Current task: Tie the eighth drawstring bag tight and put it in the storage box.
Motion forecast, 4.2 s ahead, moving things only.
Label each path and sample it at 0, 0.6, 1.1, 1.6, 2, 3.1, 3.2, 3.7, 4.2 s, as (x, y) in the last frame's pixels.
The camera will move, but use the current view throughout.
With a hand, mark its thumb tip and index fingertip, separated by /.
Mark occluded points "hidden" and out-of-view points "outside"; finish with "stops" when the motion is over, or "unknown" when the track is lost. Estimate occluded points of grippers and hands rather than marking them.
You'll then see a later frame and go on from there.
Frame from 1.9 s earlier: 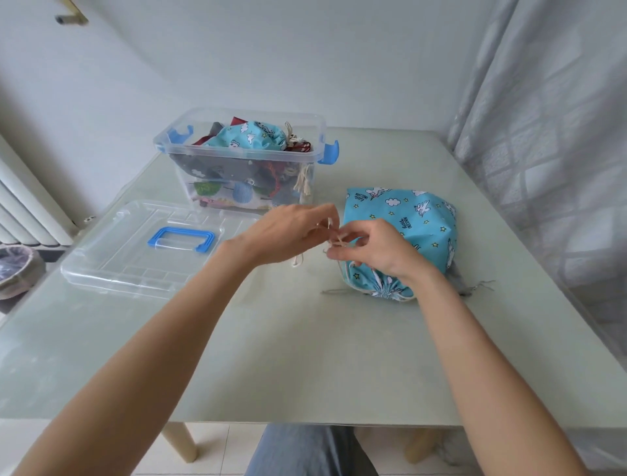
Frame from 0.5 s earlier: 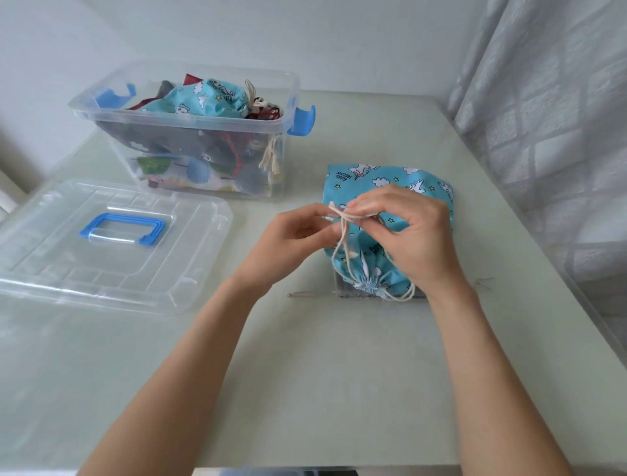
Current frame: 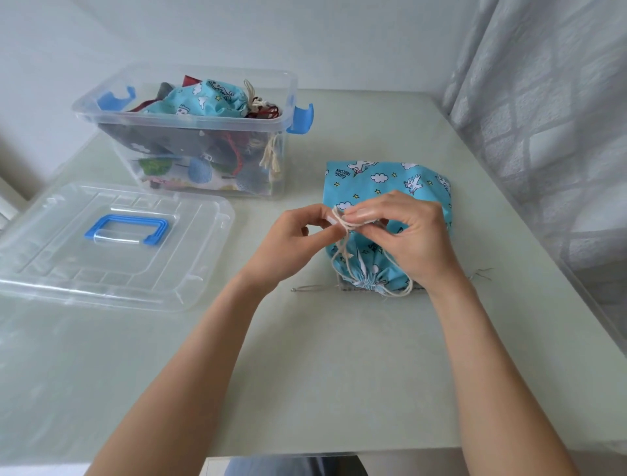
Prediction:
turquoise cartoon-print drawstring bag: (387, 216) (386, 209) (391, 224) (392, 231) (387, 234) (385, 234) (386, 236) (389, 237) (390, 229)
left hand: (349, 225)/(346, 232) (307, 191)/(311, 202) (315, 215)/(313, 231) (347, 279)/(346, 270) (333, 283)/(330, 279) (328, 284)/(320, 282) (328, 287)/(324, 283) (323, 321)/(323, 328) (346, 292)/(369, 258)
right hand: (349, 223)/(346, 211) (418, 191)/(408, 194) (463, 237)/(460, 248) (415, 290)/(410, 286) (441, 309)/(445, 311) (413, 309)/(437, 331) (412, 314)/(425, 334) (356, 256)/(340, 245) (355, 274)/(356, 281)

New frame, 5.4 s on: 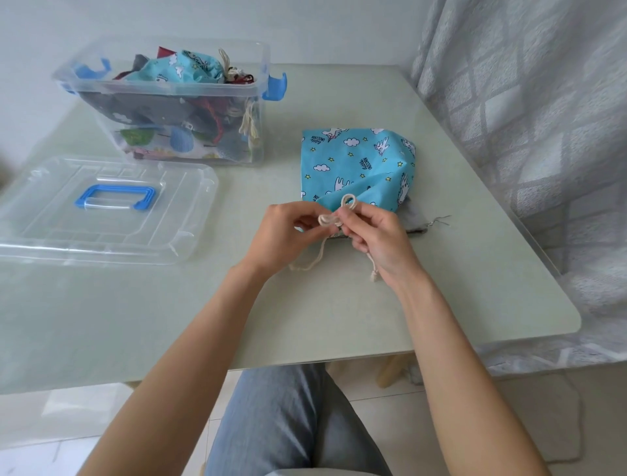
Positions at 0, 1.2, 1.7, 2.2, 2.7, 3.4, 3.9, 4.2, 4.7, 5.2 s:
turquoise cartoon-print drawstring bag: (357, 175) (355, 177) (356, 180) (357, 187) (360, 185) (364, 161) (368, 146) (360, 114) (153, 5) (150, 41)
left hand: (336, 229)/(334, 221) (335, 219)/(343, 210) (320, 215)/(325, 211) (309, 223)/(307, 219) (339, 215)/(343, 215) (357, 140)/(346, 115) (356, 119)/(349, 108) (335, 81)/(323, 79) outside (114, 30)/(83, 35)
right hand: (340, 209)/(333, 220) (343, 217)/(356, 214) (363, 228)/(383, 230) (378, 254)/(396, 258) (367, 268)/(371, 215) (392, 164)/(400, 159) (409, 143)/(416, 134) (411, 104)/(419, 89) outside (183, 10)/outside

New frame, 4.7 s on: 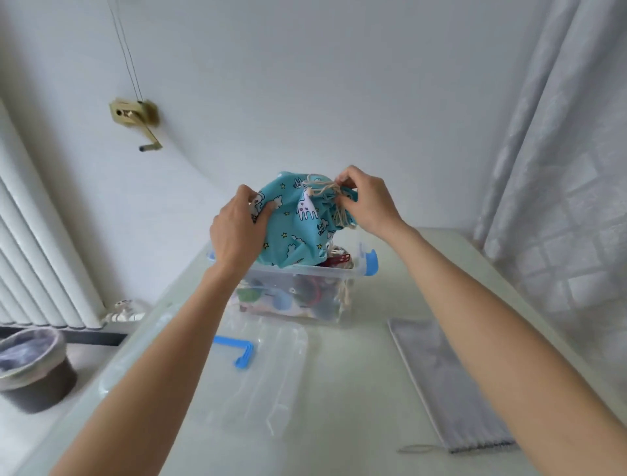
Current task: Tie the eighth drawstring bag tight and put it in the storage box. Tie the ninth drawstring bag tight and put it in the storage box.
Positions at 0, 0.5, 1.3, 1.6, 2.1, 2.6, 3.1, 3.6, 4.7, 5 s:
turquoise cartoon-print drawstring bag: (294, 219) (279, 232) (308, 240) (301, 250) (295, 258) stops
gray drawstring bag: (453, 383) (453, 383) (453, 383) (453, 383) (453, 383) (453, 383) (426, 359) (426, 350) (426, 345) (428, 346)
left hand: (269, 197)/(253, 201) (258, 227)/(237, 230) (304, 222)/(301, 212) (306, 257)/(304, 221) (325, 235)/(325, 223) (456, 461)/(450, 399) (410, 399)/(396, 390) (384, 380)/(385, 373) (369, 354)/(355, 363) (361, 341)/(363, 359)
right hand: (336, 195)/(336, 186) (305, 212)/(302, 204) (333, 247)/(318, 213) (321, 275)/(306, 237) (358, 235)/(350, 229) (518, 412)/(486, 376) (470, 377)/(461, 365) (483, 408)/(469, 386) (490, 388)/(503, 403) (503, 369)/(515, 398)

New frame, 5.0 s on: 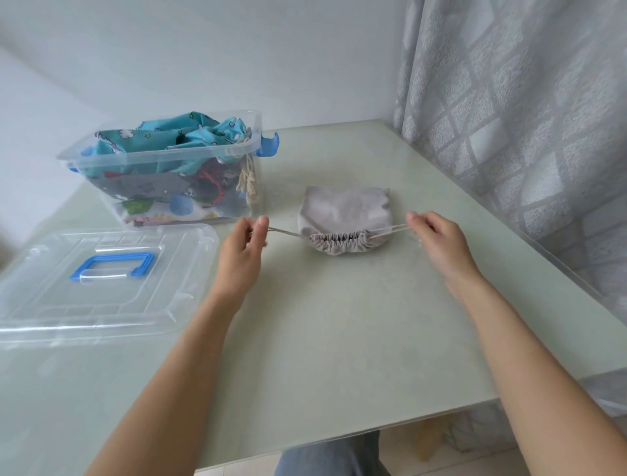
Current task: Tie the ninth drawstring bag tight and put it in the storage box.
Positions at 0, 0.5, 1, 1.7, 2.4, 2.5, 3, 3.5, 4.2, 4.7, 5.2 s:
gray drawstring bag: (345, 219) (333, 218) (342, 218) (339, 219) (342, 211) (340, 209) (340, 211) (339, 212) (334, 215) (332, 240) (333, 229)
left hand: (263, 217)/(268, 235) (287, 211)/(282, 228) (280, 220)/(268, 234) (301, 252)/(290, 260) (275, 237)/(268, 255) (279, 217)/(278, 236) (267, 197)/(271, 189) (324, 226)/(324, 223) (307, 228)/(318, 241) (320, 233)/(321, 235) (277, 221)/(270, 226)
right hand: (406, 215)/(416, 237) (368, 183)/(379, 201) (381, 190)/(398, 208) (367, 213)/(353, 214) (301, 226)/(301, 229) (289, 225)/(291, 234) (314, 210)/(303, 217) (335, 209)/(330, 215) (341, 222)/(338, 196) (329, 222)/(329, 208) (380, 200)/(381, 196)

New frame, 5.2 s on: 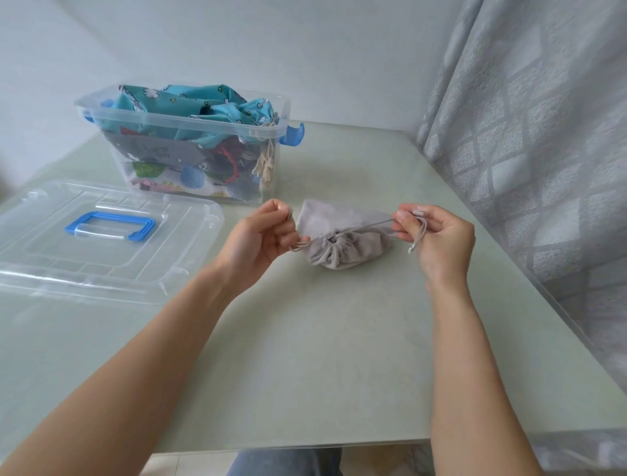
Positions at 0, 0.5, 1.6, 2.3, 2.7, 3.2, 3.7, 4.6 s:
left hand: (290, 213)/(283, 217) (297, 237)/(311, 217) (292, 253)/(292, 236) (294, 247)/(289, 264) (313, 245)/(330, 224) (325, 248)/(335, 218) (323, 235)/(321, 232) (310, 246)/(307, 239)
right hand: (397, 213)/(400, 208) (378, 243)/(374, 235) (347, 231)/(350, 244) (346, 232)/(329, 225) (334, 233)/(339, 233) (321, 231)/(322, 242) (328, 223)/(331, 247) (329, 241)/(332, 233)

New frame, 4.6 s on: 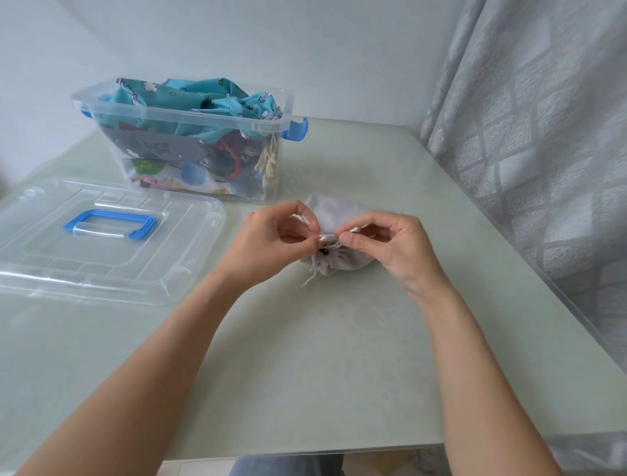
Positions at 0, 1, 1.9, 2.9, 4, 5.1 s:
gray drawstring bag: (338, 231) (340, 230) (340, 239) (348, 247) (386, 235) (203, 85)
left hand: (316, 244)/(313, 236) (322, 241)/(317, 236) (314, 230)/(321, 220) (291, 252)/(298, 251) (364, 230)/(357, 196) (162, 52)/(148, 22)
right hand: (336, 238)/(340, 230) (335, 231)/(337, 228) (337, 232)/(333, 221) (375, 271)/(385, 276) (425, 246)/(421, 250) (237, 54)/(244, 60)

